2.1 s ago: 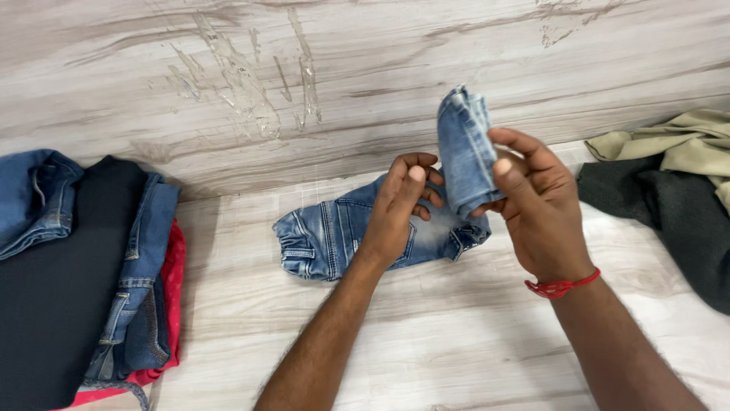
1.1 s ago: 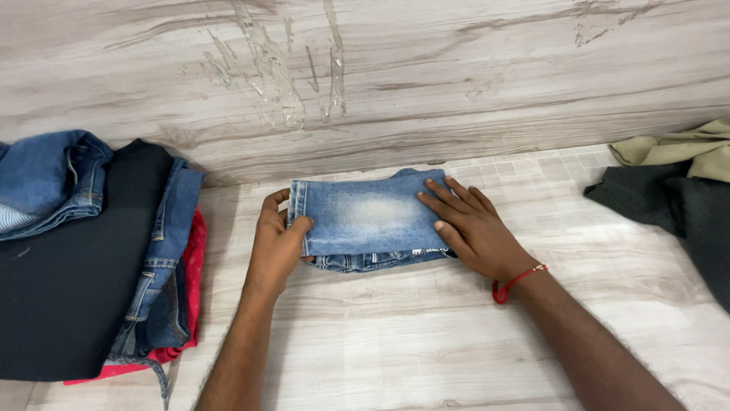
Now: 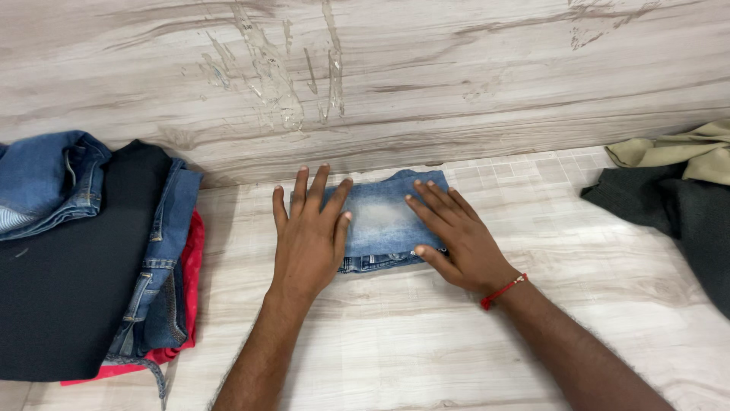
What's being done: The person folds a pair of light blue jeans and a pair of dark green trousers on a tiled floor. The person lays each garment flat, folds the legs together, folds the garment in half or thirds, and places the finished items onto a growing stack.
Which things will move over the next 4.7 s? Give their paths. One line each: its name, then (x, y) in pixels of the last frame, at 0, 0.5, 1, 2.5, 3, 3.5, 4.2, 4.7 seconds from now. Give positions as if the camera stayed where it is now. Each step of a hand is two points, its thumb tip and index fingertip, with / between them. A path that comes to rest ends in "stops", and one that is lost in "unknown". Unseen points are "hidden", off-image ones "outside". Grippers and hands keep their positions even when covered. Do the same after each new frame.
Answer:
light blue jeans: (376, 220) (381, 222) (405, 273) (403, 288) (402, 288) (405, 286) (385, 271) (379, 272)
left hand: (347, 216)/(345, 186) (353, 227)/(344, 194) (385, 285)/(347, 292) (423, 265)/(378, 216) (423, 266)/(378, 217) (424, 263)/(395, 214) (409, 256)/(369, 219) (433, 274)/(386, 226)
right hand: (415, 248)/(410, 199) (419, 250)/(410, 205) (465, 238)/(433, 209) (424, 276)/(413, 208) (423, 277)/(412, 207) (426, 271)/(421, 215) (435, 275)/(416, 227) (435, 280)/(417, 239)

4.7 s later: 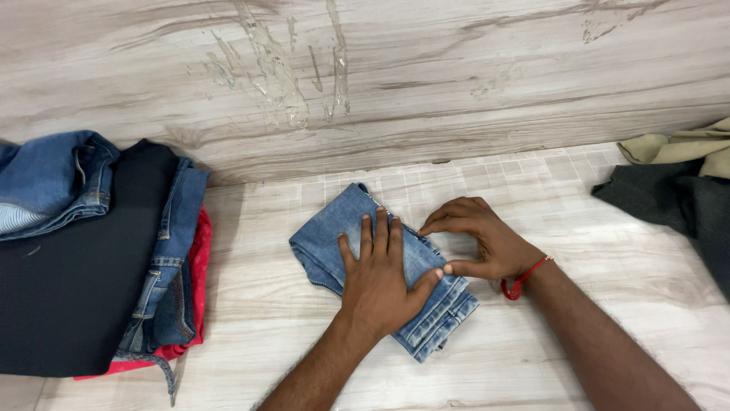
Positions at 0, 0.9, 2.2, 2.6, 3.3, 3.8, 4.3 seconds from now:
light blue jeans: (384, 268) (377, 264) (369, 262) (373, 263) (376, 232) (415, 281) (394, 283)
left hand: (440, 272)/(392, 222) (452, 285)/(415, 232) (470, 327)/(425, 251) (415, 342)/(417, 282) (436, 279)/(405, 233) (365, 198)/(389, 230) (365, 234)/(350, 222)
right hand: (441, 278)/(423, 236) (460, 299)/(421, 234) (449, 280)/(427, 227) (442, 277)/(426, 257) (489, 282)/(436, 214) (491, 261)/(457, 208) (413, 246)/(415, 227)

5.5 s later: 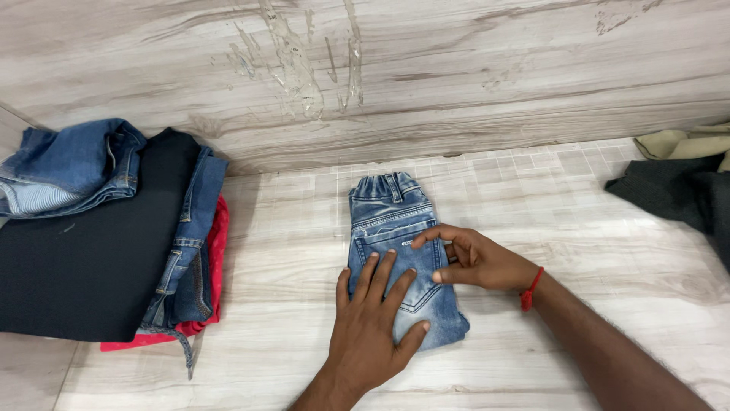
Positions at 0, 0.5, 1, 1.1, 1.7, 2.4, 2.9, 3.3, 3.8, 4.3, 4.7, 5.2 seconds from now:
light blue jeans: (403, 259) (401, 261) (402, 266) (403, 264) (197, 240) outside (7, 204) (9, 212) (38, 211) (39, 200) hidden hidden
left hand: (427, 323)/(409, 272) (425, 326)/(386, 262) (380, 302)/(347, 267) (377, 301)/(345, 263) (154, 292)/(115, 240) outside outside (11, 172)/(0, 129) (34, 187)/(25, 143) (275, 237)/(266, 203) (450, 256)/(425, 214) (588, 251)/(559, 211)
right hand: (431, 284)/(414, 248) (436, 312)/(400, 228) (430, 246)/(410, 217) (431, 247)/(412, 215) (269, 249)/(229, 206) (75, 197)/(21, 124) (62, 206)/(60, 135) (41, 209)/outside (62, 225)/(37, 164) (272, 255)/(261, 212) (445, 276)/(435, 231) (573, 264)/(577, 223)

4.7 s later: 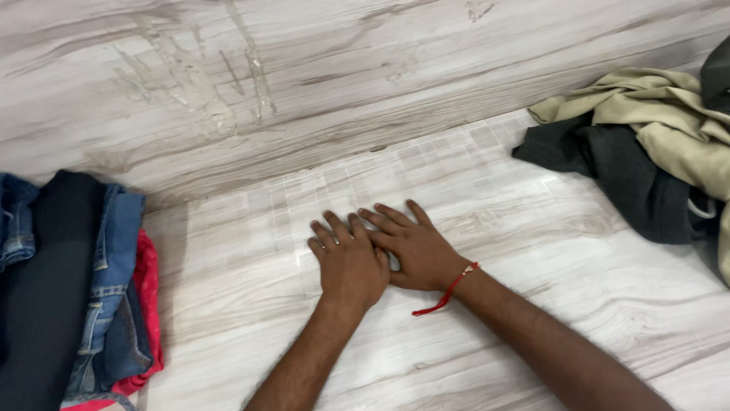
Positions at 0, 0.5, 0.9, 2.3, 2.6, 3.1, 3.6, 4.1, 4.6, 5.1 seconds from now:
dark green trousers: (717, 75) (717, 75) (717, 75) (534, 93) (460, 162) (432, 188) (343, 226) (351, 218) (351, 217) (362, 225)
left hand: (380, 251)/(349, 217) (494, 219)/(466, 188) (549, 178)/(533, 144) (220, 89)/(197, 47) (495, 221)/(467, 157) (404, 220)/(424, 197) (309, 230)/(309, 204) (333, 244)/(341, 217) (247, 215)/(213, 198) (329, 239)/(333, 217)
right hand: (378, 271)/(360, 231) (486, 233)/(481, 196) (534, 178)/(536, 152) (618, 158)/(577, 142) (561, 179)/(540, 164) (549, 190)/(537, 167) (504, 194)/(492, 172) (511, 190)/(506, 166) (558, 162)/(551, 149) (553, 161)/(545, 154)

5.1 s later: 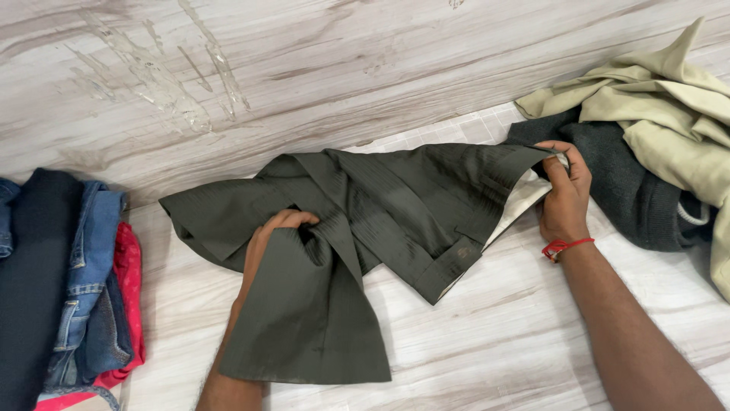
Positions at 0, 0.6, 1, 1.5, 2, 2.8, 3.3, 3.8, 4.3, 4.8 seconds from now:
dark green trousers: (348, 223) (307, 221) (334, 221) (319, 224) (318, 220) (346, 217) (349, 228) (336, 229) (331, 234) (327, 237)
left hand: (312, 237)/(316, 215) (215, 224)/(248, 231) (369, 300)/(361, 225) (302, 234)/(277, 213) (375, 274)/(389, 257) (365, 38)/(361, 48) (431, 93)/(421, 68) (491, 243)/(492, 218) (504, 276)/(505, 265) (531, 272)/(519, 261)
right hand: (547, 155)/(540, 148) (544, 157)/(533, 151) (539, 158)/(528, 152) (525, 162)/(514, 156) (527, 165)/(514, 159) (573, 213)/(502, 172) (528, 185)/(522, 138) (568, 163)/(517, 154) (550, 155)/(540, 146) (528, 165)/(526, 140)

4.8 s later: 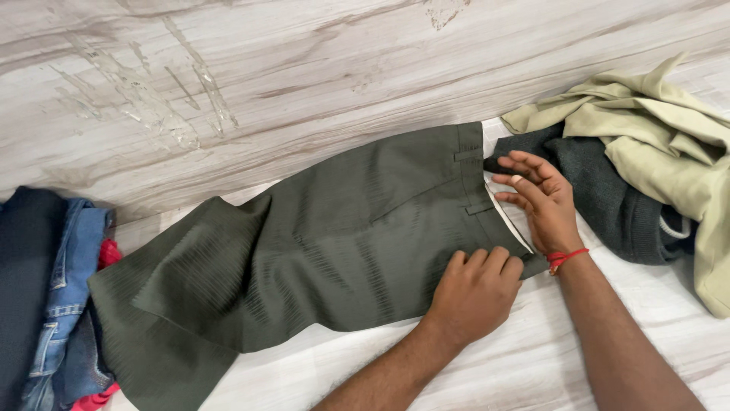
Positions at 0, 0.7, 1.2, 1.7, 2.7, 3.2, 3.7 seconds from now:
dark green trousers: (319, 251) (324, 271) (327, 280) (327, 279) (335, 279) (337, 290) (328, 296)
left hand: (520, 284)/(508, 273) (545, 335)/(532, 336) (533, 286)/(516, 247) (486, 238)/(489, 213) (481, 191)/(458, 175) (370, 224)/(354, 221) (339, 230)/(315, 233)
right hand: (515, 178)/(512, 155) (503, 184)/(507, 149) (504, 198)/(503, 175) (523, 187)/(511, 156) (521, 187)/(526, 164) (524, 197)/(528, 171) (501, 199)/(503, 176)

